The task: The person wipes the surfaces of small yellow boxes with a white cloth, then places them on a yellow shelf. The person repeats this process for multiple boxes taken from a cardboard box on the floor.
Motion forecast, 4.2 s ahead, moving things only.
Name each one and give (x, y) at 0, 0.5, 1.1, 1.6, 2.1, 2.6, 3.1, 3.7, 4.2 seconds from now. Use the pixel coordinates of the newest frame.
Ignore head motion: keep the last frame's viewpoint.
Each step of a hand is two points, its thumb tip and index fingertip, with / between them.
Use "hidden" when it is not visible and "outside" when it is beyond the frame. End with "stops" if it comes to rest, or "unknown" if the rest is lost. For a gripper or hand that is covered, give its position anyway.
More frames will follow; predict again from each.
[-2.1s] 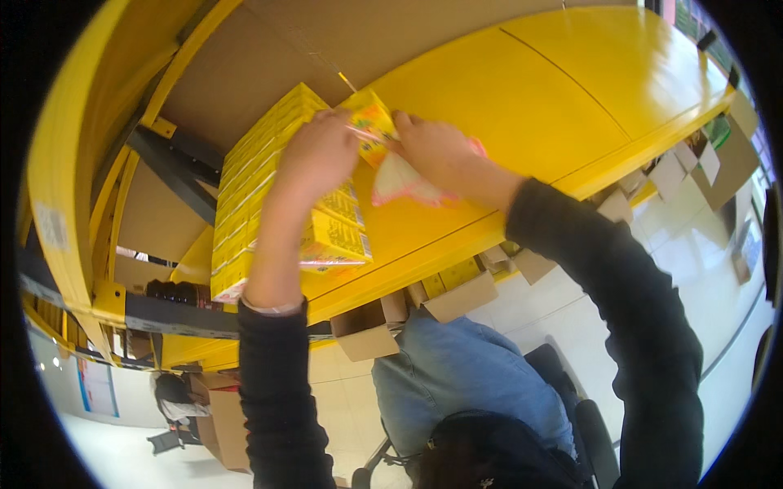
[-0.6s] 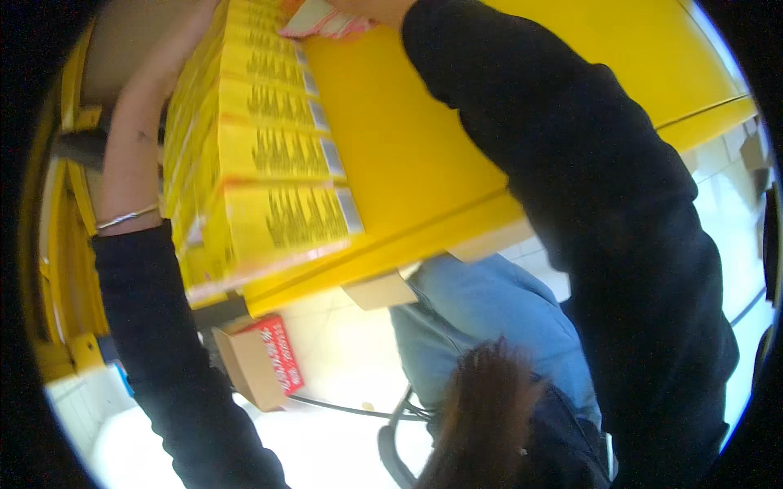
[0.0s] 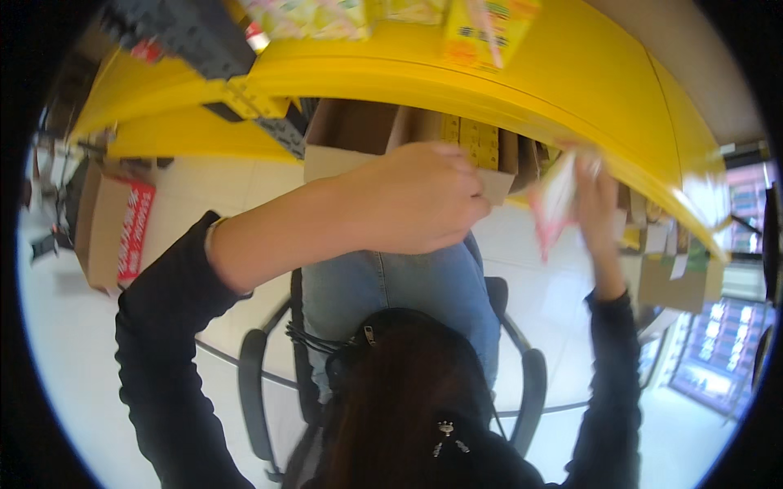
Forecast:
small yellow drink carton: hidden hidden hidden hidden hidden (520, 172) (619, 150) (595, 77) (579, 87)
white cloth with pink edging: (554, 202) (480, 182) hidden hidden (479, 121) (523, 230) (634, 220) (631, 140) (614, 60)
left hand: (465, 220)/(466, 207) (471, 140)/(471, 128) (470, 57)/(463, 47) (480, 63)/(471, 50) (490, 71)/(477, 50) (498, 202)/(490, 144) (617, 195)/(612, 102) (601, 107)/(584, 46) (605, 116)/(586, 56)
right hand: (574, 154)/(555, 143) (485, 156)/(489, 141) (508, 100)/(517, 85) (495, 103)/(501, 92) (484, 92)/(488, 84) (533, 190)/(532, 179) (642, 193)/(632, 174) (657, 126)/(652, 117) (633, 111)/(630, 59)

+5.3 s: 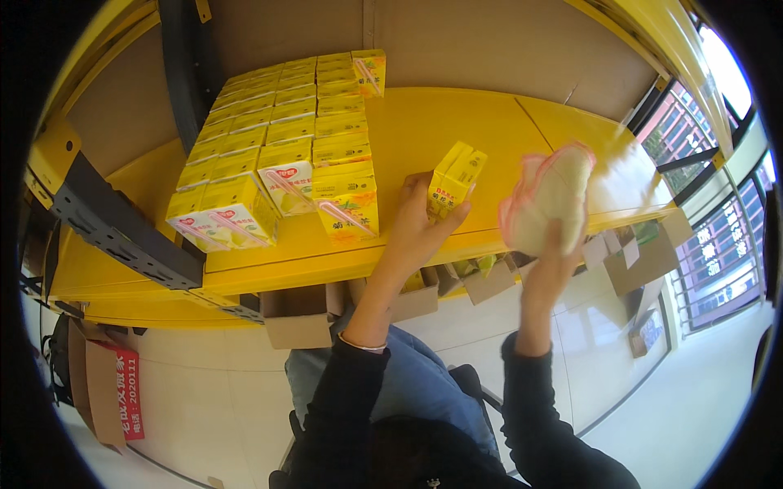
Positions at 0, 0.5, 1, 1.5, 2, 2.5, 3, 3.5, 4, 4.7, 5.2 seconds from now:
small yellow drink carton: (454, 180) (463, 182) (461, 183) (461, 181) (443, 184) (442, 207) (434, 189) (435, 181) (446, 162) (394, 103) (369, 83)
white cloth with pink edging: (548, 199) (506, 217) (482, 222) (497, 223) (472, 191) (479, 204) (473, 281) (458, 229) (469, 180) (417, 111) (393, 89)
left hand: (459, 205)/(437, 168) (453, 206)/(435, 173) (447, 200)/(430, 168) (465, 212)/(438, 163) (461, 207)/(442, 167) (434, 208)/(429, 188) (448, 203)/(419, 172) (452, 201)/(417, 171) (433, 196)/(408, 164) (397, 121)/(370, 120) (375, 98)/(357, 92)
right hand: (529, 225)/(546, 190) (524, 245)/(518, 211) (496, 238)/(491, 204) (488, 240)/(490, 192) (462, 219)/(471, 184) (473, 225)/(463, 213) (502, 277)/(494, 255) (456, 275)/(465, 226) (455, 214)/(469, 172) (405, 123)/(415, 109) (383, 103)/(393, 95)

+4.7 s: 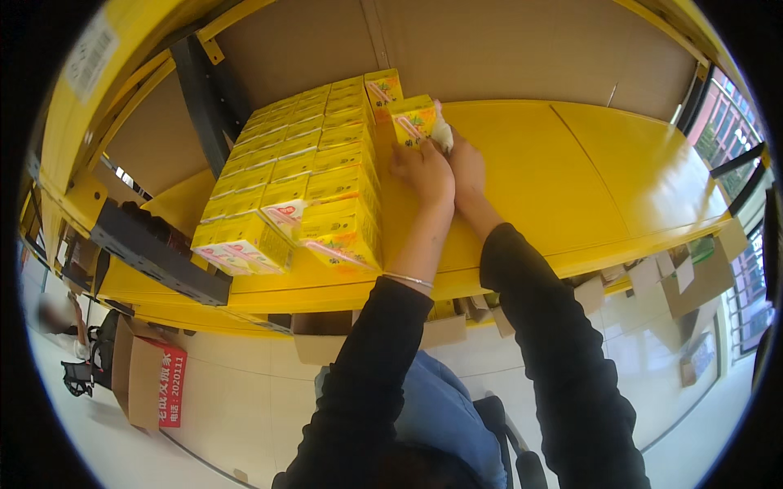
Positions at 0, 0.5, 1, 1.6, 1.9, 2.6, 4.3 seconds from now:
small yellow drink carton: (415, 123) (392, 103) (385, 103) (385, 104) (392, 120) hidden hidden
white cloth with pink edging: (442, 130) (419, 107) (411, 103) (412, 103) (423, 111) (477, 361) hidden
left hand: (422, 142)/(397, 142) (401, 119)/(385, 113) (396, 116)/(377, 116) (402, 115)/(386, 114) (424, 118)/(400, 117) (450, 353)/(453, 349) (425, 229)/(427, 226)
right hand: (429, 144)/(442, 128) (409, 124)/(420, 114) (403, 119)/(414, 107) (404, 119)/(415, 119) (413, 129)/(418, 120) (483, 364)/(479, 346) (438, 246)/(443, 238)

